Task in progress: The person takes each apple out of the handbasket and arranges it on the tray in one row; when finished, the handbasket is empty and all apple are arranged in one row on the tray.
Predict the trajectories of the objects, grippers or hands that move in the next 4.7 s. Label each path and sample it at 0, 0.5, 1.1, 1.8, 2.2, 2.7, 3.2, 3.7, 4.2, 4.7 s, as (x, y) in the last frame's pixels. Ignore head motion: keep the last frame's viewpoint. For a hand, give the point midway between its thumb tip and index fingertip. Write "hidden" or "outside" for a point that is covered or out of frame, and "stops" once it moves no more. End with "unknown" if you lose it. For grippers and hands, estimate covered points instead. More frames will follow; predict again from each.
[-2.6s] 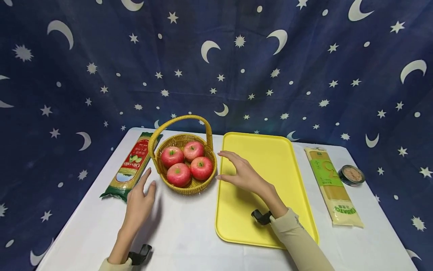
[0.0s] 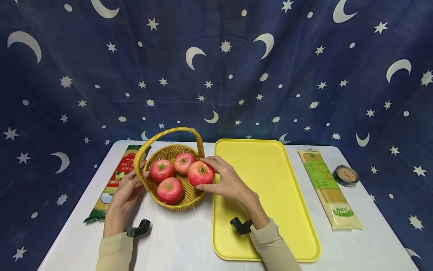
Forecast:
red apple: (201, 174) (218, 165) (229, 165) stops
right hand: (200, 174) (217, 165) (229, 165) (228, 165) (228, 161) (225, 160) (213, 165) (191, 176) (179, 183) (171, 189)

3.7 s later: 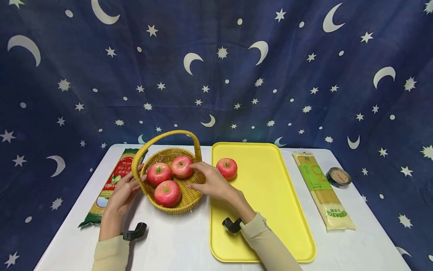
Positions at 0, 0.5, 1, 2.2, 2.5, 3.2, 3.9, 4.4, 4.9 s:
red apple: (167, 193) (167, 193) (167, 193) (166, 193) (169, 190) (184, 182) (223, 172) (247, 167) (251, 167)
right hand: (188, 178) (176, 185) (169, 191) (165, 193) (167, 190) (183, 181) (224, 173) (249, 166) (254, 165)

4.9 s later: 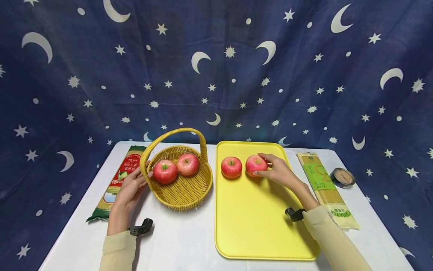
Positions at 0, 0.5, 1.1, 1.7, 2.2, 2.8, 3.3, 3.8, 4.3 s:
right hand: (259, 164) (257, 166) (257, 164) (246, 158) (224, 160) (201, 166) (187, 168) (183, 168) (183, 168)

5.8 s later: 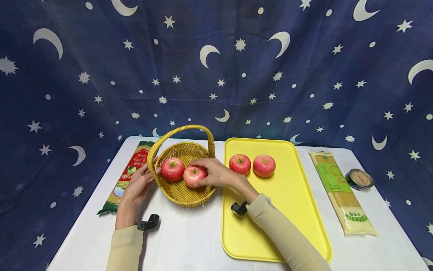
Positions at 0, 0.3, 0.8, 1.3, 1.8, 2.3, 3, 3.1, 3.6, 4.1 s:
pale red apple: (195, 175) (195, 174) (208, 175) (225, 181) (239, 182) (241, 183) (241, 181) (241, 181) (240, 182) (236, 185)
right hand: (193, 176) (193, 174) (205, 175) (224, 182) (239, 183) stops

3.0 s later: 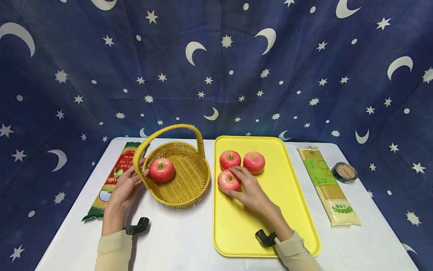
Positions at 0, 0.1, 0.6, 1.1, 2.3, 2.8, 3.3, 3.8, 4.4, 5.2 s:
red apple: (162, 170) (162, 170) (162, 170) (162, 170) (162, 170) (162, 170) (162, 170) (162, 170) (161, 171) (166, 182)
right hand: (230, 181) (230, 181) (229, 181) (230, 181) (197, 168) (181, 166) (170, 164) (162, 162) (161, 169) (164, 182)

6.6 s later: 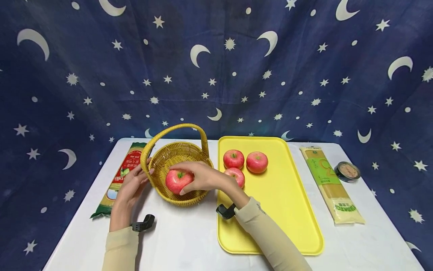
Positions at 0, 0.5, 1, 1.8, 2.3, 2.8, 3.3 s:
red apple: (179, 181) (195, 182) (230, 179) (257, 175) (262, 176) (258, 177) (257, 178)
right hand: (175, 182) (192, 182) (228, 179) (256, 173) (262, 174) (257, 176) (255, 176)

